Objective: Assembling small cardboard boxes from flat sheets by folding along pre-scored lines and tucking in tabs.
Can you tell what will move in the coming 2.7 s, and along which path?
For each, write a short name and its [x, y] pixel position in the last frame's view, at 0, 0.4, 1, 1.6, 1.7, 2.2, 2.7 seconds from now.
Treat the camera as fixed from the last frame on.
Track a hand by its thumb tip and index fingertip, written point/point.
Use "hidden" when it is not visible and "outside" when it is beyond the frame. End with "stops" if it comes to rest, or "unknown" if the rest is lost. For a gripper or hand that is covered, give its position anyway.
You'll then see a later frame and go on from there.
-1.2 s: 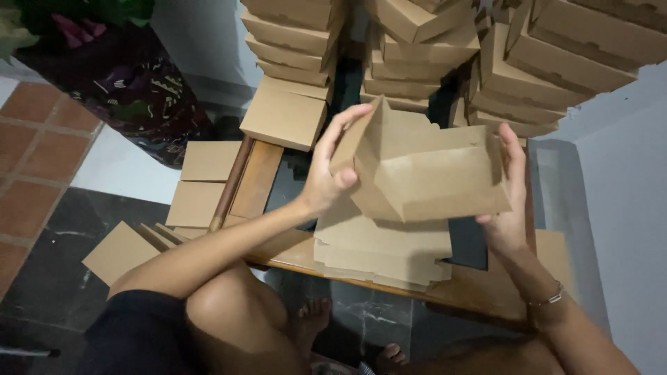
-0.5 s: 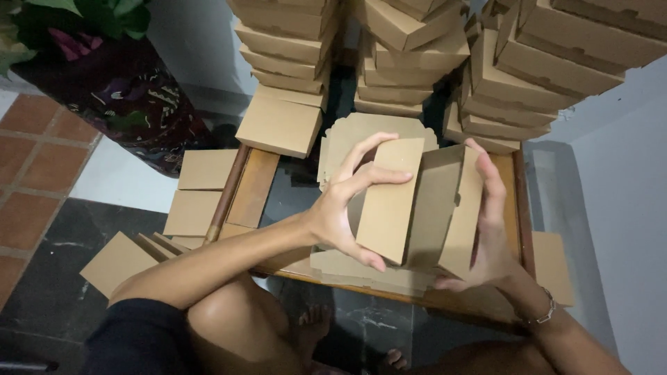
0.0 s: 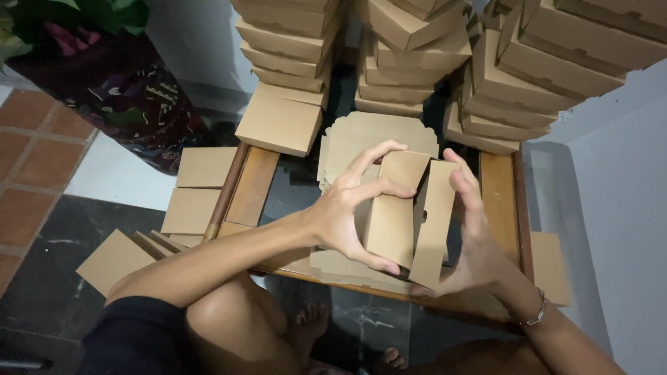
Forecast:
small brown cardboard box: [410, 217] [411, 220] [408, 181] [425, 181] [425, 180] [418, 177] [421, 175]
left hand: [399, 277]/[411, 195] [396, 281]/[414, 202] [401, 259]/[404, 168] [405, 186]/[380, 116] [404, 191]/[377, 115] [403, 185]/[380, 127] [402, 183]/[390, 124]
right hand: [406, 299]/[454, 168] [408, 301]/[461, 165] [416, 256]/[452, 162] [436, 210]/[471, 149] [443, 210]/[469, 148] [438, 200]/[452, 161] [435, 222]/[457, 158]

